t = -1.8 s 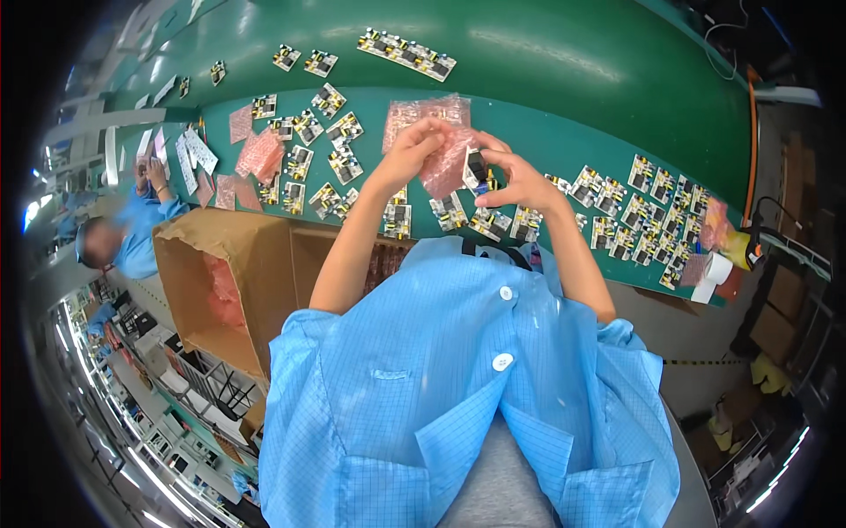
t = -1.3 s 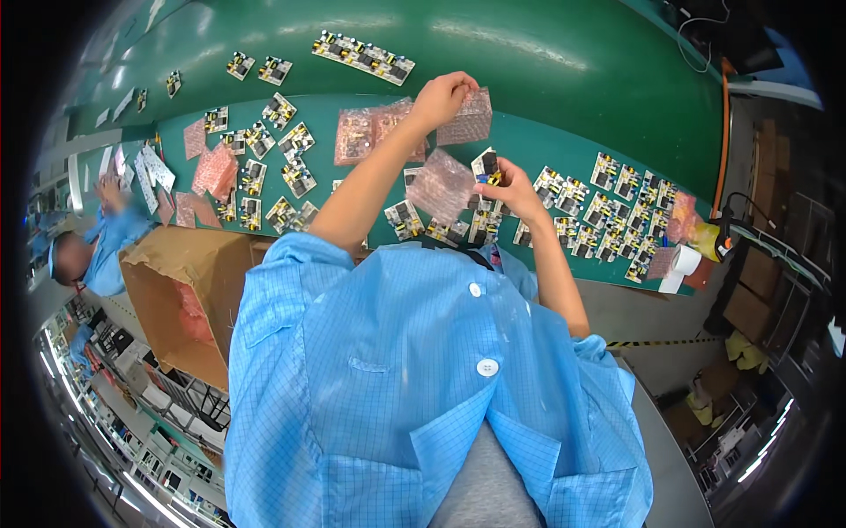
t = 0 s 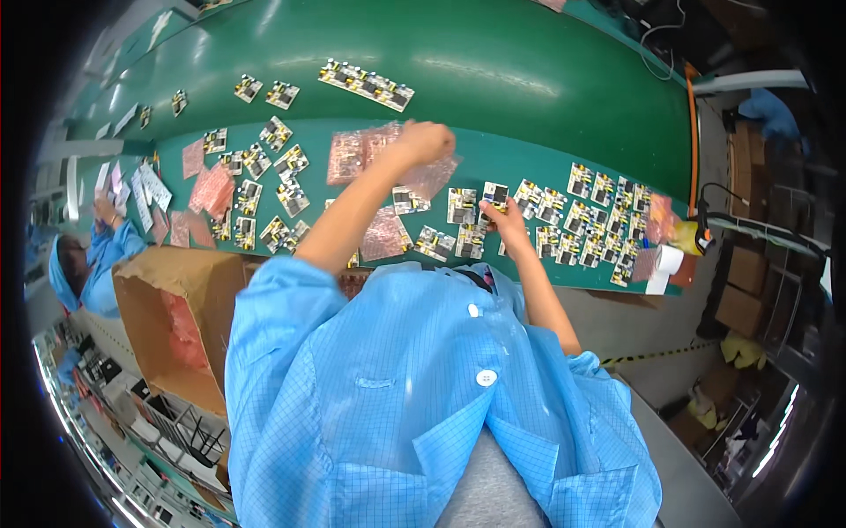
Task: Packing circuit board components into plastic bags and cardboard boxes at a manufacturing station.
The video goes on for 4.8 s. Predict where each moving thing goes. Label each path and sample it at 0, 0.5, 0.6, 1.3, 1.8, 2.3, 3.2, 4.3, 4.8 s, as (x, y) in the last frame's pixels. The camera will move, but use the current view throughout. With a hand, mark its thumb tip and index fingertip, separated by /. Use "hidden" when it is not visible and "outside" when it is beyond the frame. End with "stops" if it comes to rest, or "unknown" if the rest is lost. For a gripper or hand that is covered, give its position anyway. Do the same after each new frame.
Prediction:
small circuit board: (494, 201) (505, 174) (507, 171) (500, 167) (495, 159) (494, 163) (469, 176) (407, 211) (408, 216)
pink bubble bag: (431, 172) (460, 151) (458, 153) (452, 153) (454, 153) (464, 155) (451, 171) (402, 211) (405, 216)
left hand: (450, 151)/(450, 153) (468, 168)/(475, 157) (463, 168)/(468, 161) (465, 160)/(466, 155) (465, 160)/(465, 156) (475, 166)/(475, 160) (464, 178)/(464, 172) (404, 212)/(420, 196) (422, 227)/(416, 199)
right hand: (481, 203)/(489, 201) (496, 189)/(516, 173) (497, 191)/(517, 173) (499, 187)/(513, 176) (500, 175)/(510, 161) (504, 174)/(508, 159) (479, 188)/(496, 162) (436, 229)/(430, 189) (427, 236)/(424, 197)

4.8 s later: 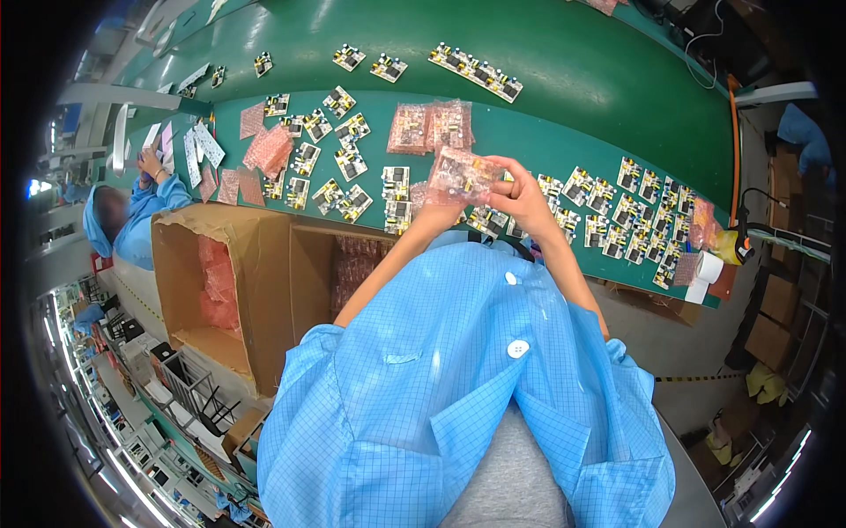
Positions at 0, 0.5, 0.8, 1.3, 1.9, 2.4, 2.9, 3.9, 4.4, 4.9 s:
small circuit board: (467, 177) (474, 164) (468, 158) (429, 127) (413, 127) stops
pink bubble bag: (464, 177) (472, 164) (468, 158) (429, 127) (413, 127) stops
pink bubble bag: (426, 199) (426, 199) (426, 199) (426, 199) (442, 203) (429, 199) (501, 142) (510, 130) (504, 132) (503, 141)
small circuit board: hidden hidden (473, 149) (473, 149) (469, 156) (529, 158) (558, 142) (561, 138) (561, 127) (553, 130)
left hand: (478, 193)/(474, 167) (462, 164)/(470, 158) (463, 170)/(462, 159) (431, 142)/(428, 139) (453, 189)/(432, 194) (455, 206)/(437, 205) (497, 154)/(495, 154) (520, 151)/(520, 140) (515, 142)/(513, 136) (522, 150)/(521, 147)
right hand: (485, 196)/(485, 159) (490, 185)/(498, 157) (480, 175)/(489, 166) (468, 134)/(480, 128) (483, 188)/(484, 156) (519, 177)/(537, 159) (550, 161)/(565, 154) (566, 165)/(577, 155) (570, 158)/(580, 152) (556, 164)/(567, 157)

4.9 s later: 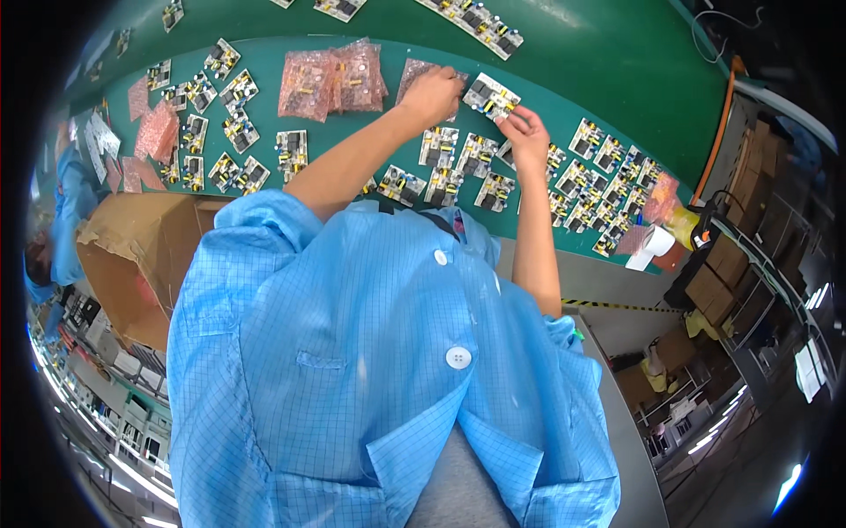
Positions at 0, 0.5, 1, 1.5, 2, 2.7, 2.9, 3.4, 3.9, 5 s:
pink bubble bag: (428, 87) (436, 91) (441, 91) (446, 106) (427, 131) (435, 120) (432, 137) (427, 124) (441, 84) (442, 84)
small circuit board: (492, 99) (490, 95) (485, 99) (479, 111) (449, 132) (457, 125) (440, 135) (433, 123) (441, 84) (442, 84)
left hand: (453, 96)/(453, 92) (448, 94)/(448, 91) (451, 87)/(450, 85) (455, 111)/(454, 107) (439, 123)/(442, 119) (448, 117)/(446, 115) (439, 138)/(439, 133) (382, 100)/(359, 78) (331, 85)/(287, 72) (309, 99)/(331, 80)
right hand: (495, 119)/(511, 108) (493, 116)/(510, 105) (492, 119)/(508, 107) (481, 131)/(496, 111) (462, 143)/(485, 114) (467, 136)/(491, 103) (448, 142)/(463, 105) (455, 126)/(454, 103) (457, 61)/(458, 50) (372, 108)/(371, 68)

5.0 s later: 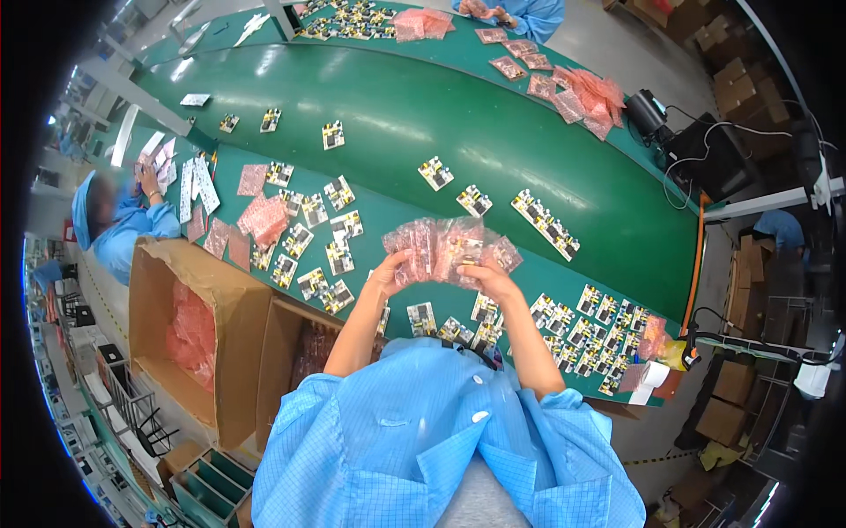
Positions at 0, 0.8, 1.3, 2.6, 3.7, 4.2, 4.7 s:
pink bubble bag: (502, 255) (502, 255) (502, 255) (502, 255) (502, 255) (502, 255) (461, 244)
small circuit board: (502, 255) (502, 255) (502, 255) (502, 255) (502, 255) (502, 255) (461, 244)
stack of pink-bagged circuit boards: (438, 251) (427, 336) (430, 390) (360, 399) (341, 404) (341, 404) hidden
left hand: (410, 249)/(423, 240) (407, 354)/(407, 312) (422, 410)/(408, 376) (349, 405)/(341, 397) (368, 407)/(368, 406) (405, 360)/(402, 366) (456, 263)/(443, 236)
right hand: (459, 266)/(457, 239) (447, 345)/(446, 307) (443, 401)/(434, 365) (361, 407)/(370, 407) (434, 385)/(426, 378) (536, 278)/(541, 276) (513, 256)/(518, 247)

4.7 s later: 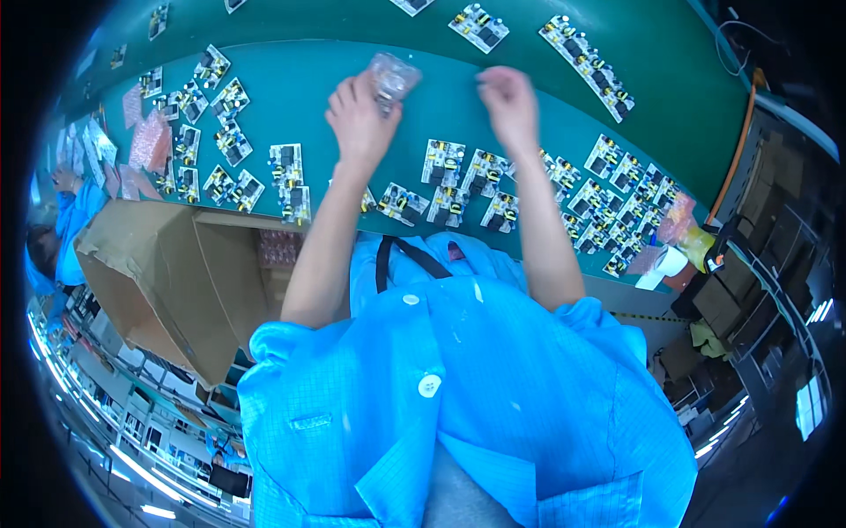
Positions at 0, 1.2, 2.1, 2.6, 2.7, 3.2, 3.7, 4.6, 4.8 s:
pink bubble bag: (391, 81) (285, 94) stops
small circuit board: (391, 81) (285, 94) stops
long strip of joined circuit boards: (587, 67) (499, 132) hidden hidden hidden hidden hidden hidden hidden
small circuit board: hidden hidden (492, 109) (497, 101) (497, 101) (510, 102) stops
small circuit board: (478, 28) (478, 28) (478, 28) (478, 28) (478, 28) (478, 28) (534, 51) (383, 114) (382, 118)
left hand: (394, 107)/(363, 74) (458, 141)/(469, 104) (458, 117)/(471, 82) (462, 111)/(474, 69) (464, 111)/(478, 68) (447, 100)/(467, 61) (387, 102)/(359, 67) (176, 136)/(161, 134) (167, 142)/(162, 138)
right hand: (483, 89)/(492, 74) (521, 161)/(531, 118) (495, 134)/(498, 94) (505, 124)/(520, 76) (510, 123)/(526, 78) (526, 135)/(538, 88) (526, 59)/(551, 33) (398, 86)/(411, 89) (401, 89)/(408, 99)

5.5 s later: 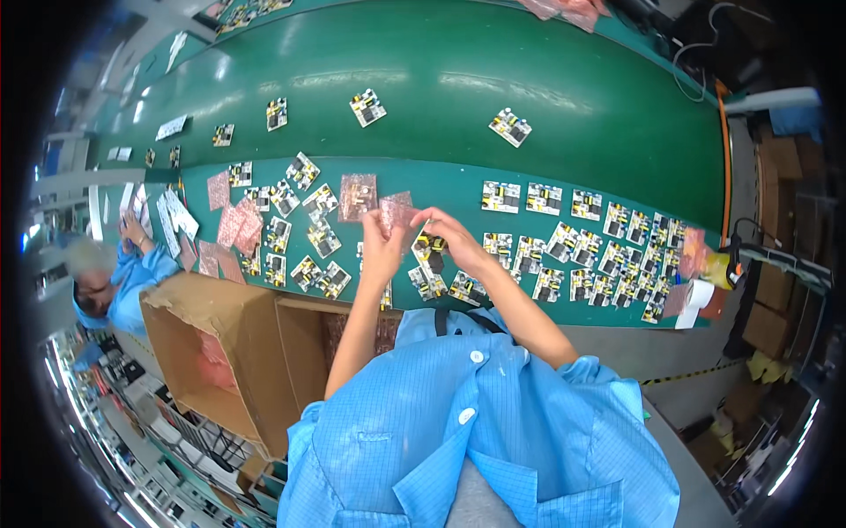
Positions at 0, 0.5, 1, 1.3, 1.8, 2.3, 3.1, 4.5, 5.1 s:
small circuit board: (430, 251) (459, 244) (447, 232) (457, 221) (457, 218) (460, 224) (469, 209) (462, 214) (467, 209)
pink bubble bag: (397, 214) (413, 216) (400, 213) (409, 205) (420, 204) (418, 209) stops
left hand: (398, 222)/(388, 214) (394, 217)/(403, 216) (387, 215)/(381, 211) (404, 204)/(396, 203) (426, 215)/(417, 212) (425, 216)/(419, 220) (432, 218)/(430, 213) (425, 216)/(421, 214) (424, 210)/(421, 209)
right hand: (434, 222)/(420, 223) (461, 213)/(439, 210) (457, 204)/(443, 206) (466, 205)/(460, 210) (452, 211)/(462, 204) (454, 227)/(460, 217) (463, 219)/(473, 210) stops

